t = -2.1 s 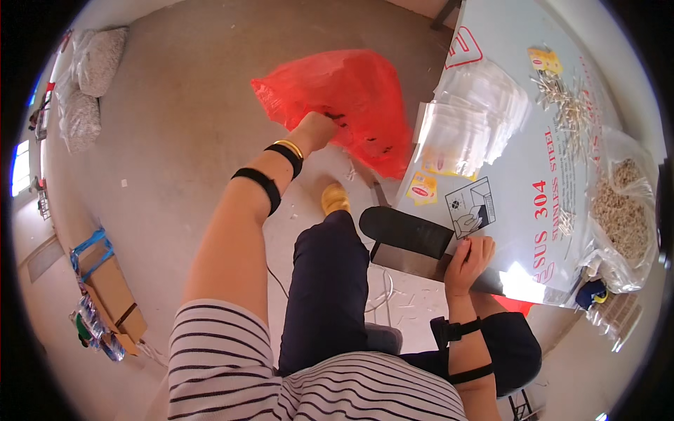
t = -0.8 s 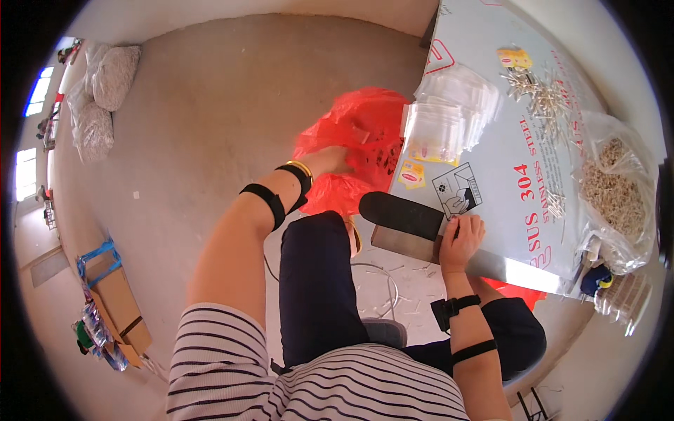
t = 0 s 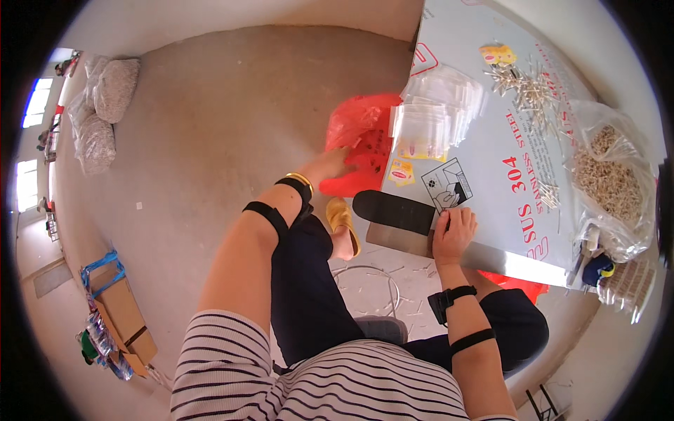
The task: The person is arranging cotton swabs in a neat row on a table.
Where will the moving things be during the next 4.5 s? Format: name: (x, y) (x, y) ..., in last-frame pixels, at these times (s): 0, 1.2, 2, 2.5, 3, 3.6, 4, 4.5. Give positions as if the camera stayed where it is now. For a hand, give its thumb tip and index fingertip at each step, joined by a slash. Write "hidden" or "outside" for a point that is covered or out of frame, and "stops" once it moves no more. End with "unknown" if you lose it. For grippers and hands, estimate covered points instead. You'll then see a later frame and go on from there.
red plastic bag: (361, 142) (300, 137) (304, 137) (299, 156) (291, 145) (302, 112) (306, 119) (338, 137)
left hand: (354, 168)/(350, 151) (263, 122)/(271, 82) (220, 152)/(221, 151) (203, 174)/(214, 163) (242, 182)/(250, 168) (252, 151)/(264, 135) (293, 164)/(294, 157) (299, 169)/(290, 167)
right hand: (443, 212)/(446, 215) (421, 151)/(425, 149) (325, 41)/(322, 39) (380, 45)/(367, 49) (311, 111)/(317, 78) (341, 162)/(340, 161) (349, 176)/(348, 172) (349, 191)/(355, 182)

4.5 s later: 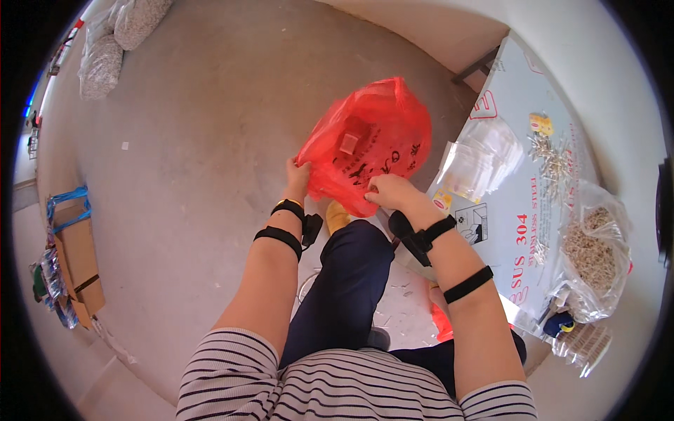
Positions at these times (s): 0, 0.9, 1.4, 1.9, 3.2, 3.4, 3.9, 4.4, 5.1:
stack of clear plastic bags: (481, 160) (481, 160) (481, 160) (481, 160) (460, 139) (461, 139) (473, 145) (476, 138) (489, 141)
left hand: (310, 160)/(300, 154) (276, 162)/(265, 135) (445, 330)/(468, 314) (463, 275)/(475, 263) (441, 148)/(428, 136) (441, 149)/(427, 118) (445, 166)/(458, 123) (458, 143)/(465, 115) (466, 143)/(472, 120)
right hand: (367, 199)/(373, 191) (468, 259)/(458, 256) (435, 292)/(427, 279) (457, 339)/(458, 321) (556, 270)/(547, 265) (554, 266)/(544, 262) (550, 267)/(541, 262) (550, 270)/(544, 265) (541, 267)/(535, 261)

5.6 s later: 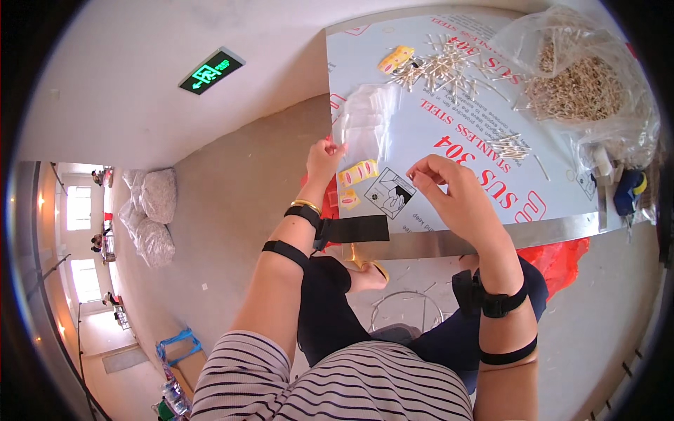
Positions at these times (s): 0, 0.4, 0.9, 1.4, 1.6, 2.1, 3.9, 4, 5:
small clear plastic bag: hidden (354, 144) (359, 162) (321, 224) (315, 233) (326, 247) (312, 309) (312, 306) (318, 286)
left hand: (348, 148)/(335, 147) (348, 149)/(339, 154) (343, 155)/(358, 154) (307, 235)/(314, 234) (296, 244)/(302, 248) (310, 269)/(316, 267) (321, 314)/(267, 291) (316, 316)/(270, 280) (332, 302)/(316, 273)
right hand: (416, 178)/(417, 177) (412, 181)/(411, 179) (395, 181)/(400, 174) (352, 225)/(354, 228) (350, 235)/(348, 233) (323, 289)/(330, 284) (340, 303)/(316, 301) (341, 301)/(316, 298) (336, 285)/(322, 276)

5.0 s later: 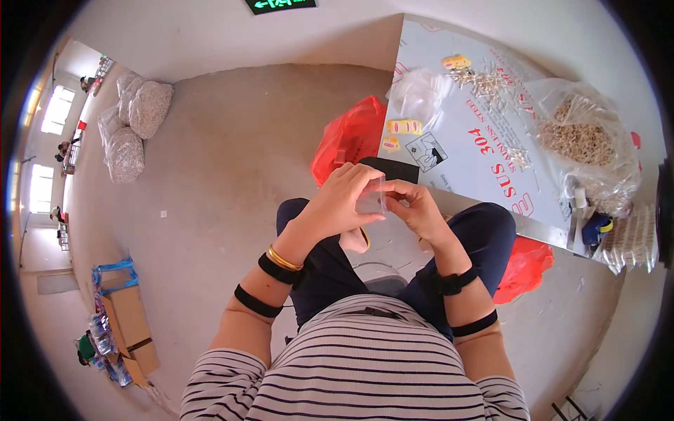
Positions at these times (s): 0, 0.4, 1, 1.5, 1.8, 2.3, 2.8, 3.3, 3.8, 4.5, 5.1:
small clear plastic bag: (370, 196) (361, 190) (352, 168) (357, 171) (364, 170) (373, 170) (363, 164) stops
small bunch of cotton swabs: (517, 158) (517, 158) (517, 158) (517, 158) (517, 158) (517, 158) (517, 158) (517, 158) (514, 156) (476, 154) (470, 157)
left hand: (377, 216)/(380, 177) (367, 204)/(369, 170) (355, 178)/(361, 155) (358, 180)/(365, 154) (360, 180)/(368, 155) (376, 182)/(382, 154) (399, 191)/(397, 165) (449, 179)/(452, 155) (451, 173)/(455, 147) stops
right hand: (384, 201)/(373, 188) (385, 200)/(376, 194) (414, 197)/(407, 196) (412, 199)/(406, 194) (411, 202)/(407, 197) (412, 202)/(409, 198) (430, 216)/(429, 208) (490, 198)/(499, 187) (514, 166)/(523, 150) (471, 162)/(487, 146) (475, 172)/(480, 157)

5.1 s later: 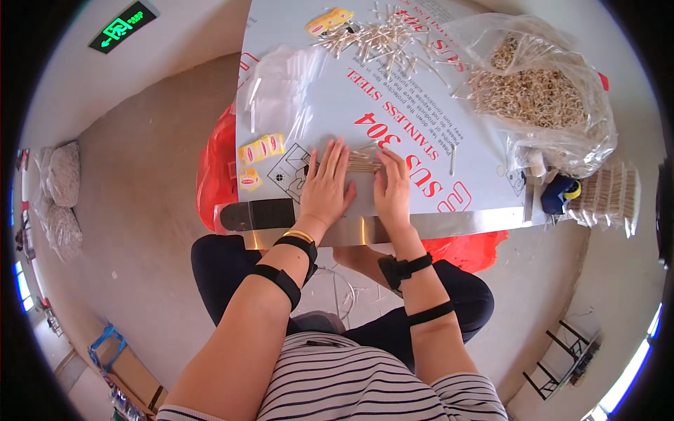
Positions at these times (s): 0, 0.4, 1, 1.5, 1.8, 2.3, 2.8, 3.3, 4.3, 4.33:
single cotton swab: hidden (366, 146) (366, 147) (484, 230) hidden hidden hidden hidden hidden hidden
single cotton swab: hidden hidden hidden hidden hidden (361, 152) (391, 162) (409, 243) (415, 387) (416, 388)
right hand: (378, 173)/(381, 151) (385, 155)/(387, 151) (383, 162)/(385, 159) (494, 232)/(497, 229) (444, 197)/(446, 193) (370, 149)/(368, 147) (410, 170)/(412, 169) (436, 242)/(433, 238) (443, 381)/(443, 372) (443, 384)/(443, 374)

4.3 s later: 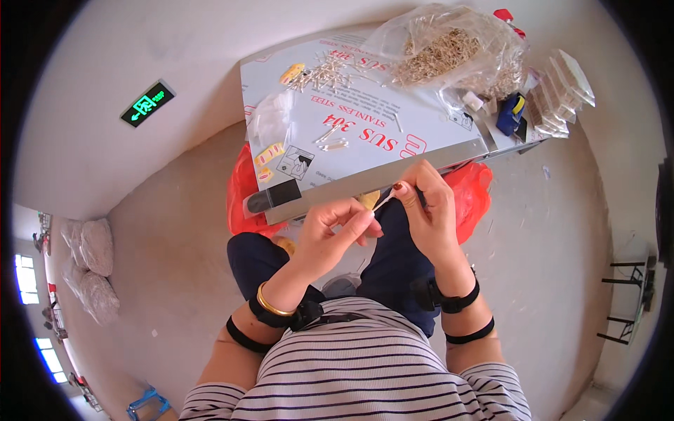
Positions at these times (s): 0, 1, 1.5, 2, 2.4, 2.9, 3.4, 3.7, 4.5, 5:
left hand: (367, 214)/(372, 227) (317, 170)/(329, 176) (322, 149)/(319, 142) (330, 144)/(331, 140) (346, 153)/(338, 128) (345, 151)/(334, 127) (335, 157)/(313, 137) (336, 155)/(316, 134) (322, 140)/(326, 128) (328, 146)/(332, 135)
right hand: (396, 180)/(403, 188) (472, 194)/(476, 193) (402, 134)/(405, 130) (346, 125)/(347, 125) (373, 136)/(370, 135) (374, 150)/(370, 147) (342, 153)/(350, 127) (344, 153)/(351, 126) (449, 190)/(450, 190) (451, 192)/(451, 193)

